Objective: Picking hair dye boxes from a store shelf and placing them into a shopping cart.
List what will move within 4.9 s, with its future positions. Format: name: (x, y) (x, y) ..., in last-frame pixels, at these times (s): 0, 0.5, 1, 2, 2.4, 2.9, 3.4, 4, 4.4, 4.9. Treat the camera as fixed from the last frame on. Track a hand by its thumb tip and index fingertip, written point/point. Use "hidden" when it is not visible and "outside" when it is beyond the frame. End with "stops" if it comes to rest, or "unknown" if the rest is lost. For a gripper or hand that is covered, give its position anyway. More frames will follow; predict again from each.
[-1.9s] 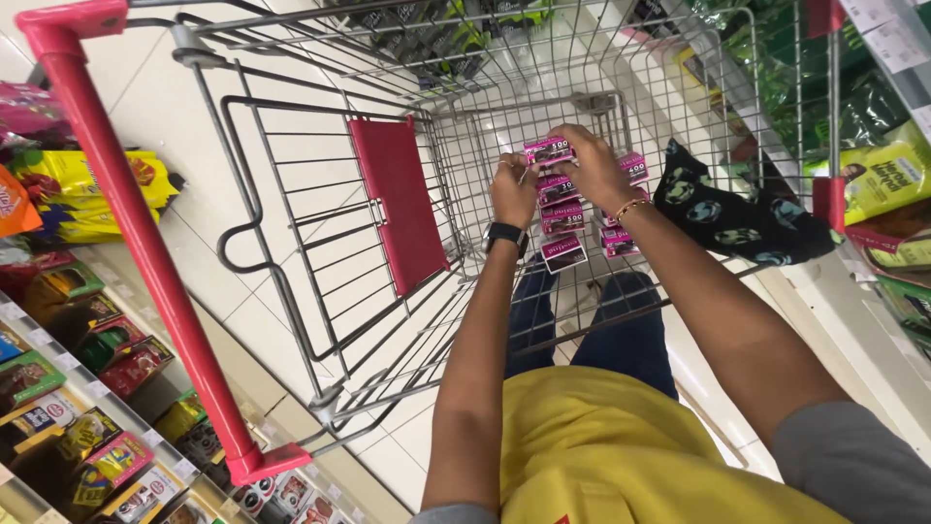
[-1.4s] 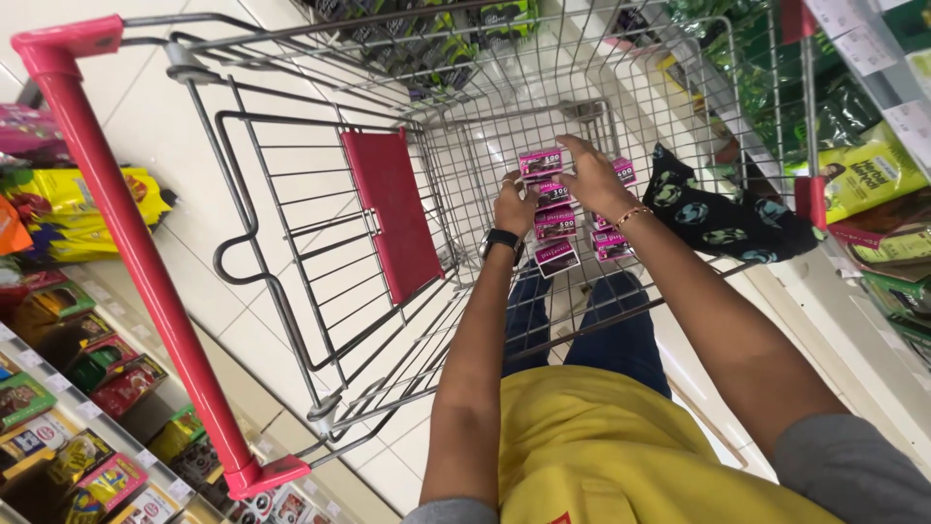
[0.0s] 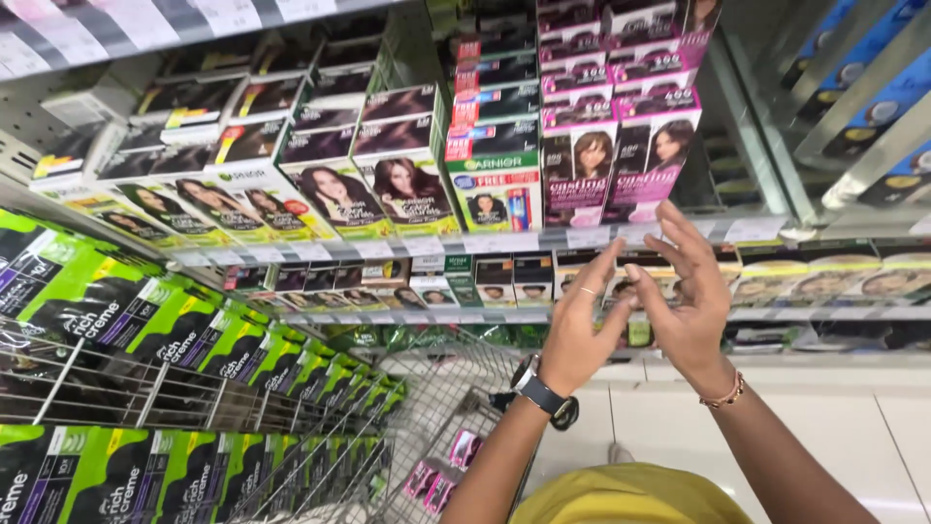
pink hair dye box: (700, 26) (700, 26) (700, 26) (782, 41) (897, 111) (518, 310) (408, 462) (417, 476) (427, 477) (403, 459)
left hand: (631, 299)/(615, 240) (762, 175)/(740, 123) (749, 51)/(701, 39) (771, 83)/(727, 39) (863, 170)/(879, 72) (522, 364)/(493, 329) (387, 505)/(354, 475) (416, 492)/(382, 485) (428, 490)/(414, 493) (432, 428)/(413, 412)
right hand: (636, 269)/(666, 222) (763, 135)/(807, 89) (726, 33)/outside (766, 84)/(798, 30) (836, 129)/outside (512, 316)/(519, 280) (413, 476)/(383, 448) (418, 489)/(397, 465) (423, 488)/(405, 463) (445, 426)/(429, 404)

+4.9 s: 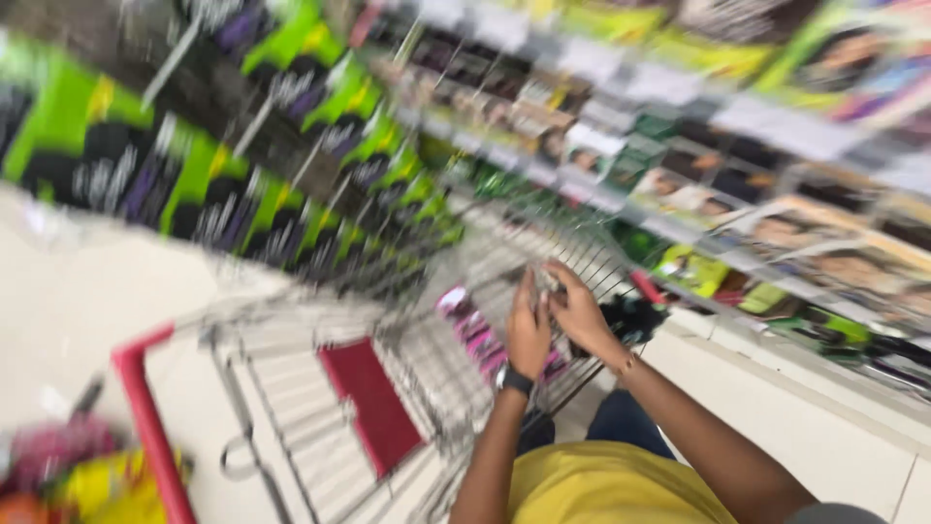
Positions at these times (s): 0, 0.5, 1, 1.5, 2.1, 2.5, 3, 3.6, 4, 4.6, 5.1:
left hand: (544, 294)/(527, 268) outside outside outside outside outside outside outside outside outside outside
right hand: (549, 296)/(543, 266) outside outside outside outside outside outside outside outside outside outside

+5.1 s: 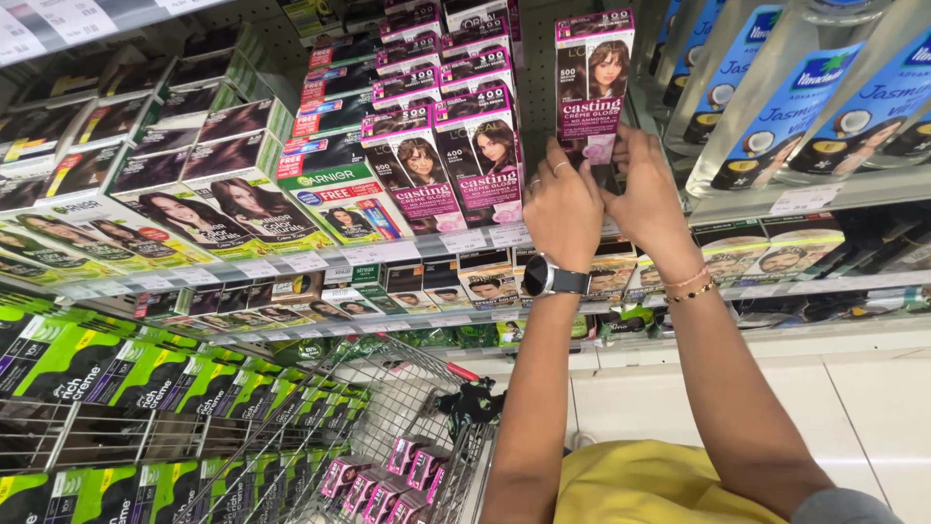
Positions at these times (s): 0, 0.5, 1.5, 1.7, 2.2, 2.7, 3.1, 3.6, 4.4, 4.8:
pink hair dye box: (592, 87) (599, 96) (616, 107) (610, 139) (450, 274) (311, 431) (268, 515) (243, 515) (310, 473) (332, 461)
left hand: (584, 163)/(549, 141) (569, 172)/(554, 143) (570, 200)/(550, 148) (572, 224)/(545, 179) (491, 323)/(416, 306) (347, 446)/(289, 441) outside/(257, 520) outside (326, 489)/(295, 475) (361, 480)/(318, 471)
right hand: (591, 178)/(617, 123) (611, 178)/(618, 142) (619, 180)/(649, 95) (611, 212)/(632, 132) (506, 325)/(510, 254) (366, 464)/(348, 392) outside/(274, 475) (267, 516)/(240, 497) (324, 471)/(298, 463) (344, 467)/(324, 450)

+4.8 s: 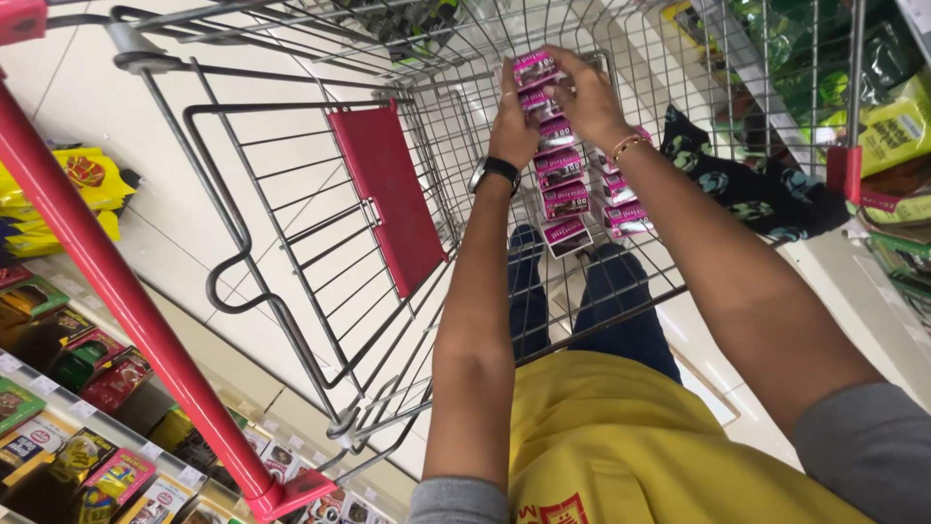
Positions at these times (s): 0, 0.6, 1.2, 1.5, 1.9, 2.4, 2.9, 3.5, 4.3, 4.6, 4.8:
pink hair dye box: (535, 68) (484, 74) stops
pink hair dye box: hidden hidden hidden hidden hidden hidden hidden outside (740, 130) (635, 106) (611, 103)
left hand: (533, 115)/(502, 57) (597, 101)/(575, 48) outside outside unknown
right hand: (549, 94)/(546, 47) (599, 95)/(615, 48) outside unknown

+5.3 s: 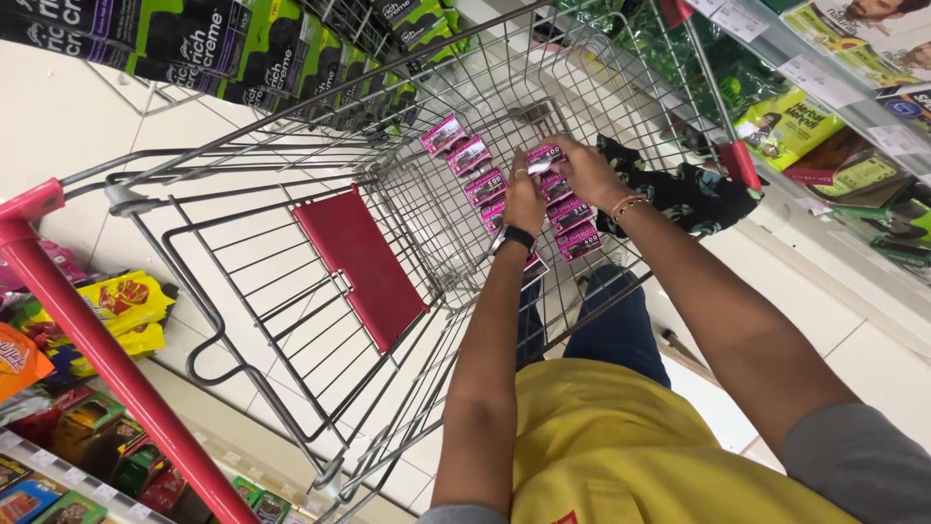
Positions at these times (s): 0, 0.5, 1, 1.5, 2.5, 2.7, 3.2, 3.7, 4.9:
pink hair dye box: outside outside outside outside hidden outside outside hidden (541, 105)
left hand: (532, 179)/(517, 147) (552, 161)/(525, 127) outside unknown
right hand: (554, 171)/(542, 141) (560, 164)/(564, 120) outside unknown

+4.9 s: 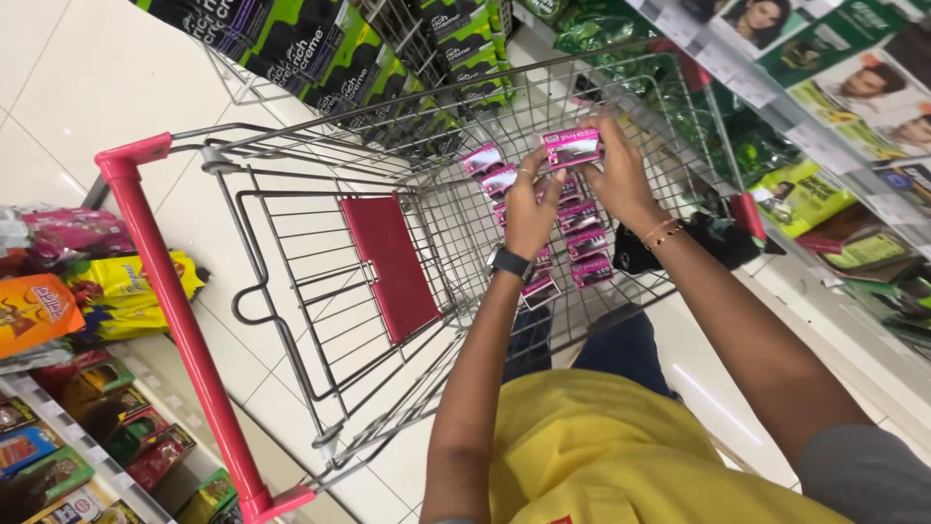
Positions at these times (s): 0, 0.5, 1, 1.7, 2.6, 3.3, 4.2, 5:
pink hair dye box: (573, 147) (554, 161) (547, 151) stops
left hand: (563, 174)/(547, 150) (562, 190)/(526, 160) (599, 152)/(576, 109) outside unknown
right hand: (579, 164)/(587, 124) (556, 173)/(556, 140) (599, 145)/(613, 102) unknown

